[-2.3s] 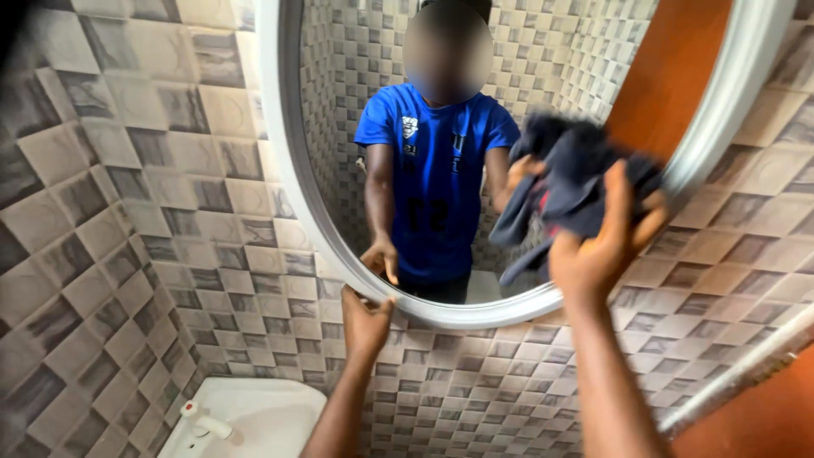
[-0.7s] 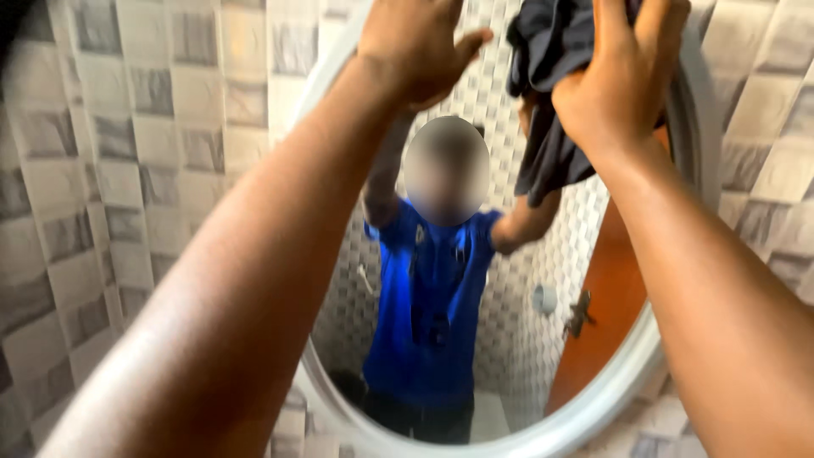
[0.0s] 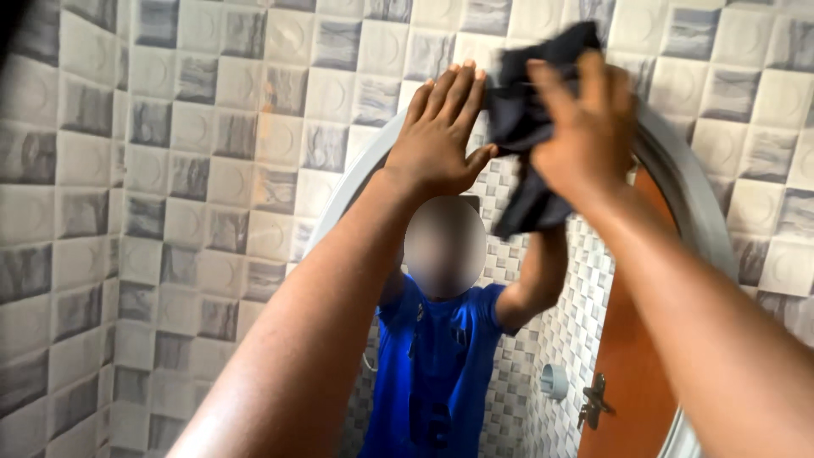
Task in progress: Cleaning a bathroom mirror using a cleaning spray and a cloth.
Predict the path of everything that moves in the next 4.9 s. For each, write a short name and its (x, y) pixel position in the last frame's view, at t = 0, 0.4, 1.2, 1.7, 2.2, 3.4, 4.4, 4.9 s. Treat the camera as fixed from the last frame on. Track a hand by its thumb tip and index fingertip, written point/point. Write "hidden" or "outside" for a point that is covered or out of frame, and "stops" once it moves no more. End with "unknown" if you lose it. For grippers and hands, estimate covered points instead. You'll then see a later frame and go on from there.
dark grey cloth: (541, 114) (589, 111) (515, 109) (533, 156) (595, 158) (541, 143) (381, 316) (489, 167)
left hand: (492, 148)/(475, 75) (494, 145)/(480, 61) (499, 122)/(483, 64) (501, 117)/(476, 65) (506, 115)/(479, 63) (495, 113)/(476, 74) (484, 106)/(469, 72) (481, 105)/(467, 74)
right hand: (553, 133)/(545, 73) (575, 124)/(591, 65) (500, 164)/(498, 116) (508, 208)/(512, 165) (589, 184)/(593, 134) (531, 160)/(542, 118) (382, 317)/(367, 308) (477, 192)/(489, 169)

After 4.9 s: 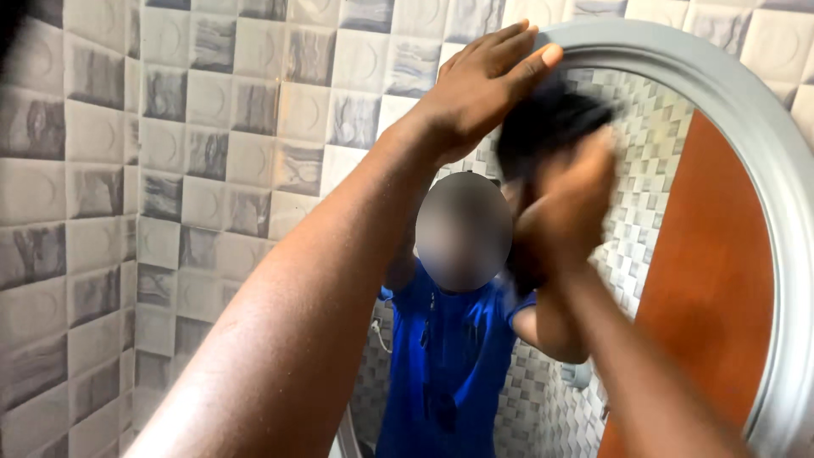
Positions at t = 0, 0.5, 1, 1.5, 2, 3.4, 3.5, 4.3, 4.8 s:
dark grey cloth: (549, 140) (559, 115) (431, 278) (452, 243) (650, 158) (724, 266) (694, 207) (525, 169) (405, 273)
left hand: (551, 62)/(527, 29) (557, 41)/(536, 25) (539, 76)/(521, 47) (562, 70)/(539, 43) (530, 120)/(525, 88) (551, 101)/(539, 68) (533, 96)/(523, 68) (498, 133)/(464, 79) (449, 157)/(414, 95)
right hand: (531, 169)/(549, 142) (537, 150)/(552, 82) (457, 304)/(422, 282) (439, 283)/(420, 263) (644, 159)/(676, 149) (719, 275)/(754, 243) (688, 223)/(711, 187) (518, 191)/(514, 164) (425, 267)/(434, 263)

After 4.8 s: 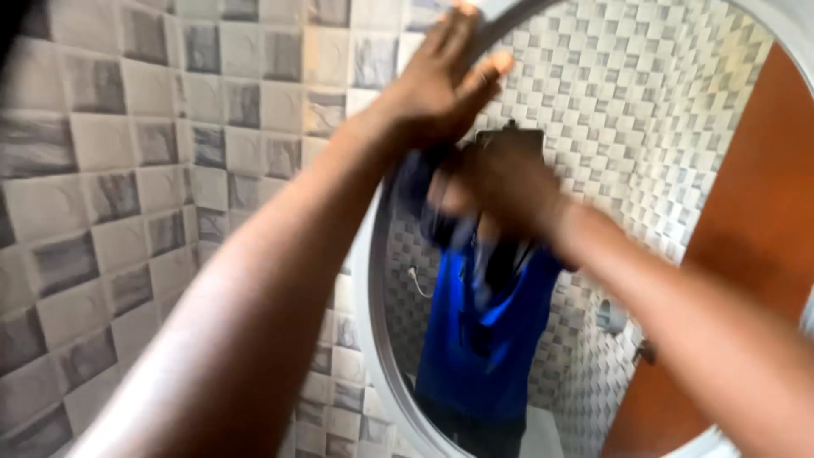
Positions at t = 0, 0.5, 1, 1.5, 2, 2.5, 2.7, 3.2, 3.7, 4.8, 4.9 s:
dark grey cloth: (452, 204) (403, 256) (416, 231) (590, 42) (580, 139) (440, 275) (563, 104) (425, 318) (425, 311) (578, 280) (648, 205)
left hand: (501, 77)/(465, 11) (492, 77)/(445, 27) (497, 102)/(443, 53) (478, 112)/(444, 63) (478, 117)/(448, 63) (468, 113)/(445, 64) (462, 109)/(448, 67) (478, 107)/(456, 63) (479, 108)/(459, 64) (507, 134)/(482, 81) (512, 131)/(482, 77)
right hand: (472, 197)/(481, 193) (413, 276)/(388, 261) (412, 255)/(401, 230) (563, 99)/(585, 52) (578, 159)/(565, 124) (472, 279)/(474, 277) (558, 93)/(559, 47) (450, 342)/(431, 330) (435, 338)/(420, 320) (558, 291)/(582, 291) (656, 228)/(660, 210)

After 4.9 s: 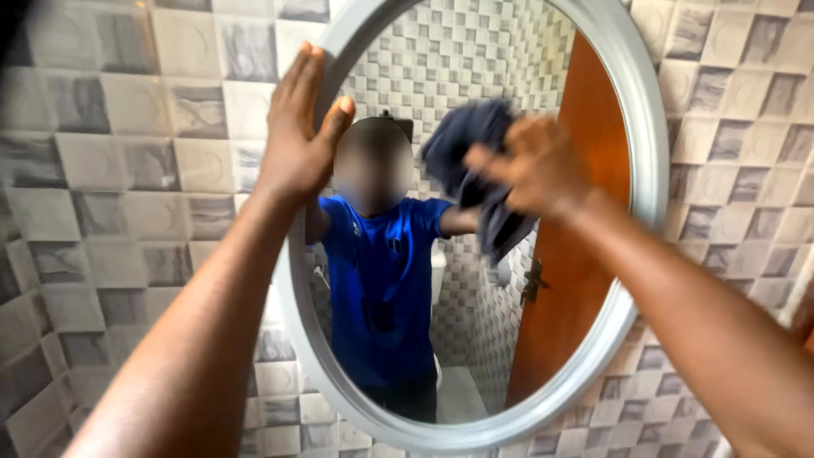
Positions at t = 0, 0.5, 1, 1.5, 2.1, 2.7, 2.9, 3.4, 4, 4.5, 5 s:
dark grey cloth: (481, 159) (314, 30) (595, 29) (628, 142) (626, 257) (559, 375) (548, 386) (521, 392) (499, 407) (394, 357) (272, 273)
left hand: (350, 105)/(312, 53) (330, 119)/(332, 82) (310, 117)/(309, 58) (365, 166)/(365, 101) (629, 292)/(649, 263) (559, 417)/(573, 384) (544, 430)/(556, 390) (460, 446)/(461, 426) (374, 418)/(384, 429) (366, 423)/(383, 439) (357, 431)/(373, 456)
right hand: (489, 177)/(490, 162) (372, 59)/(308, 33) (589, 64)/(614, 1) (625, 169)/(632, 127) (613, 283)/(642, 256) (554, 407)/(568, 384) (545, 420)/(556, 389) (526, 425)/(519, 407) (492, 445)/(493, 413) (399, 352)/(395, 329) (313, 269)/(297, 249)

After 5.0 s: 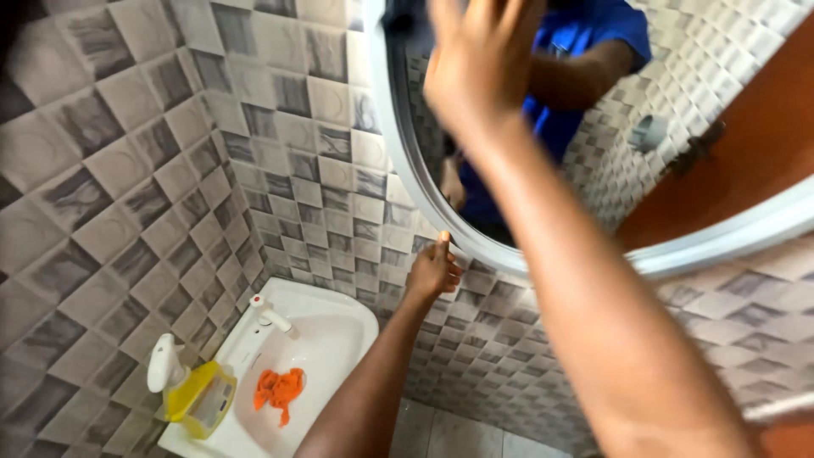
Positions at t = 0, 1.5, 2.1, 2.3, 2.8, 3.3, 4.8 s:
dark grey cloth: (413, 25) (248, 338) (242, 324) (280, 297) (409, 175) (784, 69) outside
yellow spray bottle with white trigger: (195, 393) (163, 393) (169, 392) (217, 369) (315, 271) (534, 46) (592, 184)
left hand: (443, 235)/(451, 260) (189, 380)/(130, 369) (210, 346)/(187, 332) (249, 310)/(232, 303) (360, 194)/(334, 178) outside (686, 84)/outside
right hand: (461, 33)/outside (251, 350)/(242, 335) (246, 332)/(241, 315) (281, 312)/(274, 291) (408, 205)/(397, 171) (741, 106)/(811, 24) outside

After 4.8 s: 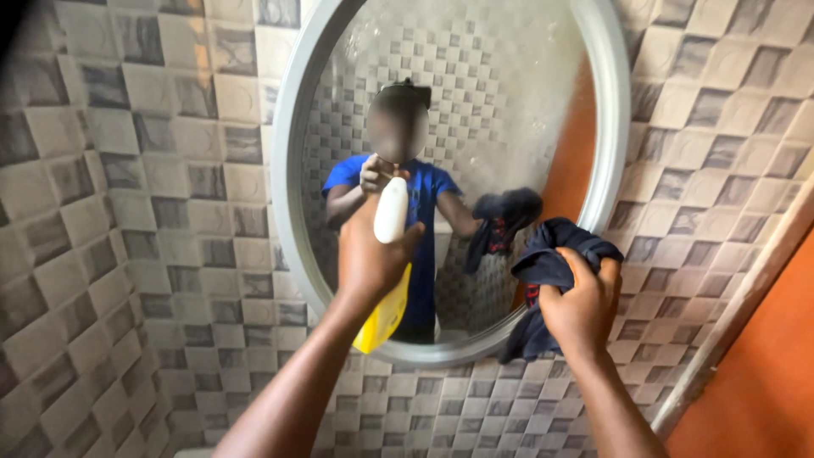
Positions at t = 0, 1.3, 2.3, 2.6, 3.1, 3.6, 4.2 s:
dark grey cloth: (560, 267) outside outside outside outside outside (226, 403)
yellow spray bottle with white trigger: (385, 282) outside outside outside outside stops
left hand: (418, 227)/(398, 187) (224, 442)/(210, 435) outside outside outside outside (154, 455)/(143, 402)
right hand: (551, 277)/(561, 248) outside/(264, 443) outside outside outside outside (237, 411)/(215, 395)

